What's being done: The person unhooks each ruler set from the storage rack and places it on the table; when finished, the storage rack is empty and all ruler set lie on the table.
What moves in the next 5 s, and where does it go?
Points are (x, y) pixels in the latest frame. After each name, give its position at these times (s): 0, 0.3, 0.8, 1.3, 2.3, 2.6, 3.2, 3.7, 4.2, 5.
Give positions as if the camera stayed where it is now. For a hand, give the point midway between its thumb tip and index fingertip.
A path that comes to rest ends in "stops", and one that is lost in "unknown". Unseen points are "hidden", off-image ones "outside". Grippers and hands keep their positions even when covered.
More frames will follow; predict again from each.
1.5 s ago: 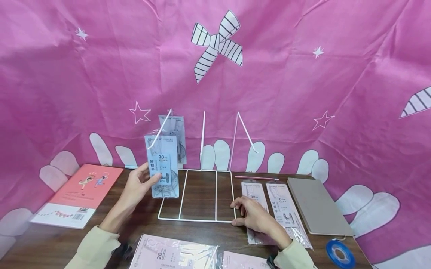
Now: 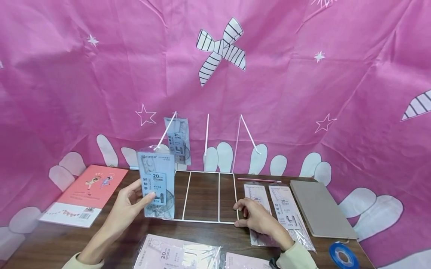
blue packaged ruler set: (158, 185) (155, 185) (134, 184) (124, 199) (128, 201) (133, 213) stops
blue packaged ruler set: (178, 140) (178, 140) (178, 140) (178, 140) (178, 140) (178, 140) (179, 141) (179, 140) (178, 143) (174, 155)
left hand: (158, 188) (154, 188) (129, 188) (119, 202) (123, 191) (149, 170) (171, 146) (175, 143) (174, 146) (169, 157)

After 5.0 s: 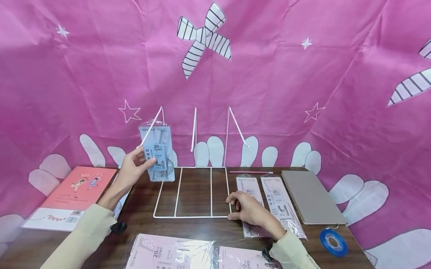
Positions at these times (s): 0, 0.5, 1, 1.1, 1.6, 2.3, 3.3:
blue packaged ruler set: (158, 152) (153, 163) (149, 171) (148, 173) (145, 179) (136, 183) hidden
left hand: (157, 154) (151, 165) (147, 172) (146, 173) (143, 179) (134, 185) unknown

